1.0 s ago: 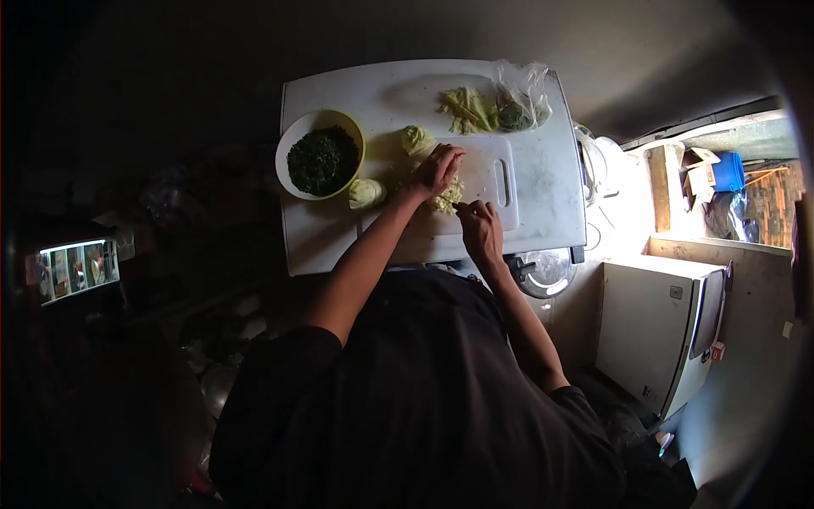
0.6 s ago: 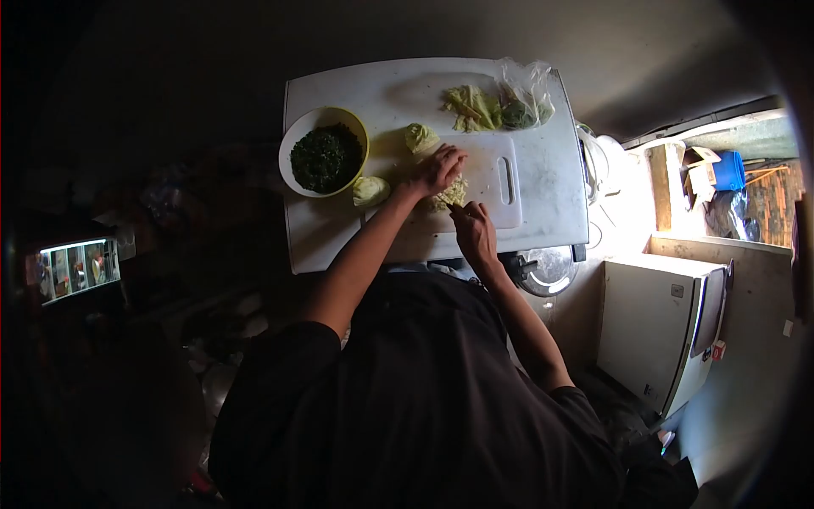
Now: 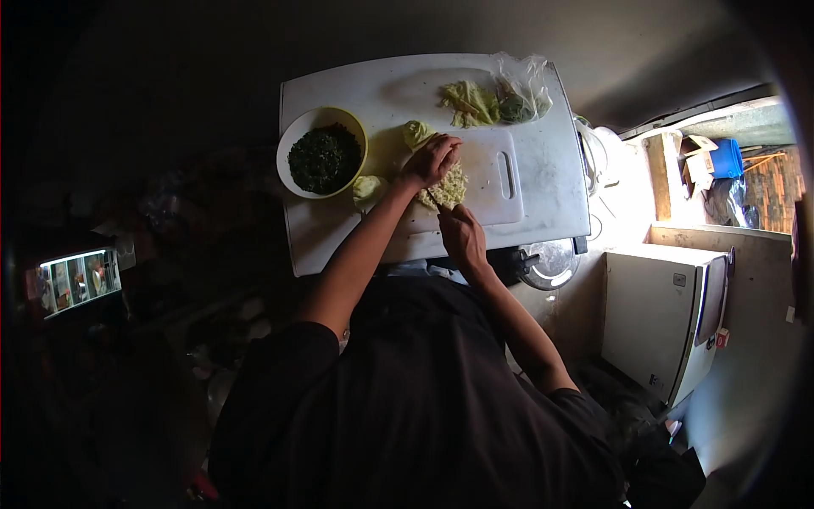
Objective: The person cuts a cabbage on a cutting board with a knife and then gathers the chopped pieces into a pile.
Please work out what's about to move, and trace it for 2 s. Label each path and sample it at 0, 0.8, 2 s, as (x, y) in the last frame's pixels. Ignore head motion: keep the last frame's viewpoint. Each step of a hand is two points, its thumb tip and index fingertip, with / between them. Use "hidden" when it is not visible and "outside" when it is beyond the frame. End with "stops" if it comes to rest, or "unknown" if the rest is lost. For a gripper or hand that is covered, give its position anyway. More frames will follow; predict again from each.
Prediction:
kitchen knife: (434, 201) (430, 217) (450, 182)
left hand: (458, 153)/(460, 146) (442, 168)/(444, 159) (411, 182)/(411, 179)
right hand: (443, 216)/(445, 214) (447, 229)/(442, 218) (473, 196)/(470, 190)

